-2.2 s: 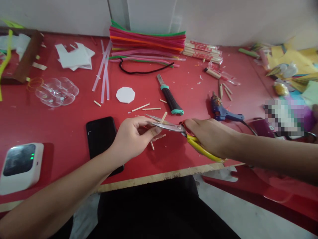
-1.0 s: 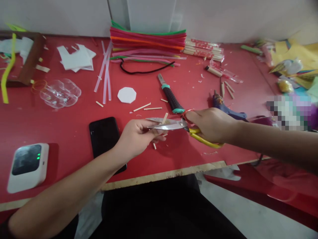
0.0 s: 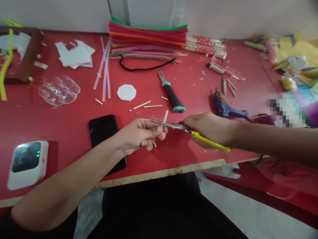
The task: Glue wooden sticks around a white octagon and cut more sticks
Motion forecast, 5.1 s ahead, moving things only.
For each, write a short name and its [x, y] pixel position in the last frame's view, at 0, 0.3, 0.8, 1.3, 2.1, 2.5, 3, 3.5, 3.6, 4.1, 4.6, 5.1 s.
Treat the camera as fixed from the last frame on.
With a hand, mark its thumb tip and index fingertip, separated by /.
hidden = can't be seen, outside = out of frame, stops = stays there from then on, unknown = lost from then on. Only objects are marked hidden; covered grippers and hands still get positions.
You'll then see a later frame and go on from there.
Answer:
scissors with red and yellow handles: [189, 131] [186, 128] [179, 122] [189, 93] [197, 105] stops
short wooden stick: [165, 119] [160, 116] [160, 118] [157, 115] [156, 118] [153, 118] [165, 108] [164, 107] [165, 107] [169, 103] [167, 106] [169, 124]
short wooden stick: hidden hidden [158, 116] [155, 115] [154, 118] [152, 118] [163, 108] [163, 107] [163, 107] [167, 103] [166, 106] [168, 124]
small wooden stick offcut: [99, 102] [99, 102] [99, 102] [99, 102] [99, 102] [99, 102] [99, 102] [97, 107] [98, 108] [97, 107] [115, 102] [134, 96]
left hand: [168, 131]/[167, 134] [163, 127]/[160, 126] [165, 121]/[162, 124] [163, 117]/[160, 116] [162, 117]/[157, 111] [161, 115]/[147, 109] [89, 98]/[93, 91] [98, 108]/[101, 105] [98, 108]/[99, 107] [98, 108]/[94, 111] [118, 90]/[115, 90] [161, 84]/[154, 83]
right hand: [191, 134]/[191, 134] [188, 133]/[191, 136] [182, 130]/[185, 134] [190, 108]/[198, 111] [171, 121]/[172, 107] [150, 125]/[147, 112] [160, 116]/[161, 100] [159, 114]/[159, 100] [159, 114]/[159, 100] [163, 110]/[164, 95] [163, 114]/[162, 100] [171, 129]/[164, 126]

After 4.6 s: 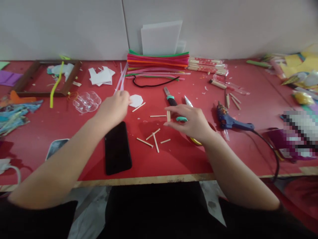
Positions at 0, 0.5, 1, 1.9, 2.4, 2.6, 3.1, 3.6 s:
short wooden stick: [169, 116] [172, 132] [173, 136] stops
short wooden stick: [168, 116] [171, 133] [172, 136] [164, 123] [161, 126] stops
small wooden stick offcut: [127, 111] [143, 107] [158, 103] stops
left hand: [129, 102]/[127, 102] [165, 98]/[160, 98] [158, 120]/[158, 119] [163, 118]/[162, 118] [164, 124]/[161, 119] [164, 123]/[160, 119] [163, 122]/[159, 119] [163, 125]/[158, 124]
right hand: [166, 123]/[164, 111] [174, 137]/[167, 134] [176, 141]/[173, 139] [162, 133]/[157, 116] [158, 135]/[154, 116] [158, 133]/[155, 115] [161, 130]/[155, 117] [160, 131]/[156, 121]

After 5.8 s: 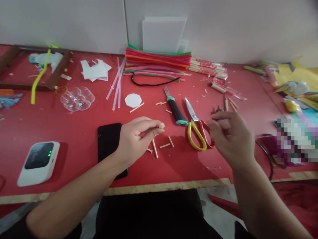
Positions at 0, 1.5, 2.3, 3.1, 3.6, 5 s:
scissors with red and yellow handles: [196, 123] [201, 159] [196, 153] [196, 147] [196, 151] [194, 156]
short wooden stick: [161, 127] [167, 149] [165, 148] [164, 144] [164, 141] [164, 146]
thin wooden stick: [163, 126] [169, 140] [167, 140] [170, 139] [166, 135] [167, 139]
left hand: [162, 129]/[164, 128] [173, 151]/[172, 147] [175, 152]/[170, 150] [172, 148]/[177, 147] [170, 141]/[169, 141] [169, 144]/[169, 144]
right hand: [204, 127]/[206, 121] [199, 173]/[205, 168] [201, 161]/[206, 159] [189, 154]/[202, 146] [189, 162]/[211, 165] [185, 164]/[206, 169]

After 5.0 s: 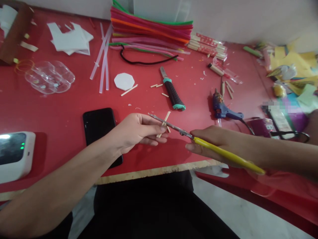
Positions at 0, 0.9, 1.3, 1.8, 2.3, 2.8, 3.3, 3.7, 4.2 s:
scissors with red and yellow handles: [196, 139] [192, 135] [191, 136] [194, 136] [191, 136] [190, 137] [189, 137] [188, 135] [185, 133]
short wooden stick: [161, 131] [161, 121] [162, 122] [162, 125] [161, 126] [161, 126] [161, 126] [159, 122] [157, 120]
thin wooden stick: [164, 123] [164, 117] [164, 118] [165, 120] [163, 120] [163, 120] [163, 120] [161, 118] [160, 117]
left hand: [167, 129]/[167, 129] [165, 122]/[164, 123] [165, 124]/[165, 126] [166, 127]/[166, 129] [166, 126]/[166, 128] [164, 126]/[165, 128] [165, 126]/[165, 127] [163, 125]/[163, 126] [160, 122]/[159, 122]
right hand: [184, 148]/[203, 151] [178, 142]/[198, 146] [178, 144]/[198, 148] [184, 146]/[199, 148] [179, 145]/[197, 148] [187, 146]/[195, 147] [190, 144]/[194, 146] [190, 144]/[192, 146] [176, 144]/[188, 149]

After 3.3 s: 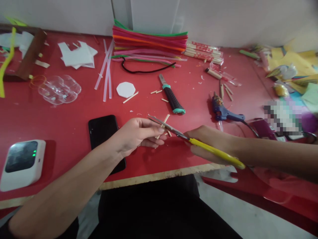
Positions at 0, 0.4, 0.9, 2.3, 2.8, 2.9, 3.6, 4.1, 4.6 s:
scissors with red and yellow handles: [190, 140] [188, 138] [185, 137] [186, 140] [187, 140] [185, 136] [198, 116] [196, 103] [201, 99]
short wooden stick: [161, 131] [160, 126] [158, 125] [160, 128] [161, 128] [159, 127] [159, 120] [159, 118] [154, 111]
thin wooden stick: [163, 125] [162, 123] [160, 122] [162, 125] [163, 124] [161, 126] [161, 120] [161, 118] [155, 111]
left hand: [165, 130]/[165, 131] [163, 129]/[163, 130] [160, 126]/[159, 126] [163, 130]/[165, 130] [164, 129]/[165, 132] [163, 128]/[162, 132] [163, 122]/[161, 122] [162, 121]/[161, 120] [156, 111]/[157, 112]
right hand: [191, 148]/[195, 150] [191, 147]/[194, 149] [177, 147]/[189, 153] [189, 151]/[191, 153] [191, 149]/[191, 152] [190, 148]/[191, 150] [190, 129]/[193, 133] [183, 111]/[189, 120] unknown

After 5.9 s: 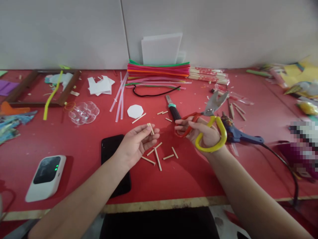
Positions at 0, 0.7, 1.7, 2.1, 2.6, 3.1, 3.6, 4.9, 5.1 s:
scissors with red and yellow handles: [207, 118] [216, 120] [218, 122] [219, 120] [219, 120] [218, 120] [219, 120] [201, 119] [201, 119]
short wooden stick: [175, 153] [175, 153] [175, 153] [177, 151] [181, 153] [183, 154] [180, 153] hidden hidden
short wooden stick: [150, 129] [164, 137] hidden hidden hidden hidden hidden hidden hidden
thin wooden stick: [152, 129] [166, 137] [162, 162] hidden hidden hidden hidden hidden hidden
short wooden stick: [168, 157] [168, 157] [168, 157] [172, 154] [176, 154] [176, 154] [175, 154] hidden hidden
left hand: [152, 128]/[152, 127] [166, 140]/[166, 139] [167, 166]/[168, 151] [170, 157]/[167, 151] [171, 154]/[172, 151] [178, 154]/[180, 155] [170, 154]/[172, 150] [172, 153]/[172, 154] [174, 151]/[174, 152]
right hand: [187, 122]/[188, 122] [194, 122]/[197, 120] [194, 122]/[197, 121] [193, 122]/[196, 121] [193, 122]/[196, 122] [194, 122]/[196, 122] [194, 120]/[197, 124] [192, 124]/[191, 122] [191, 131]/[187, 133]

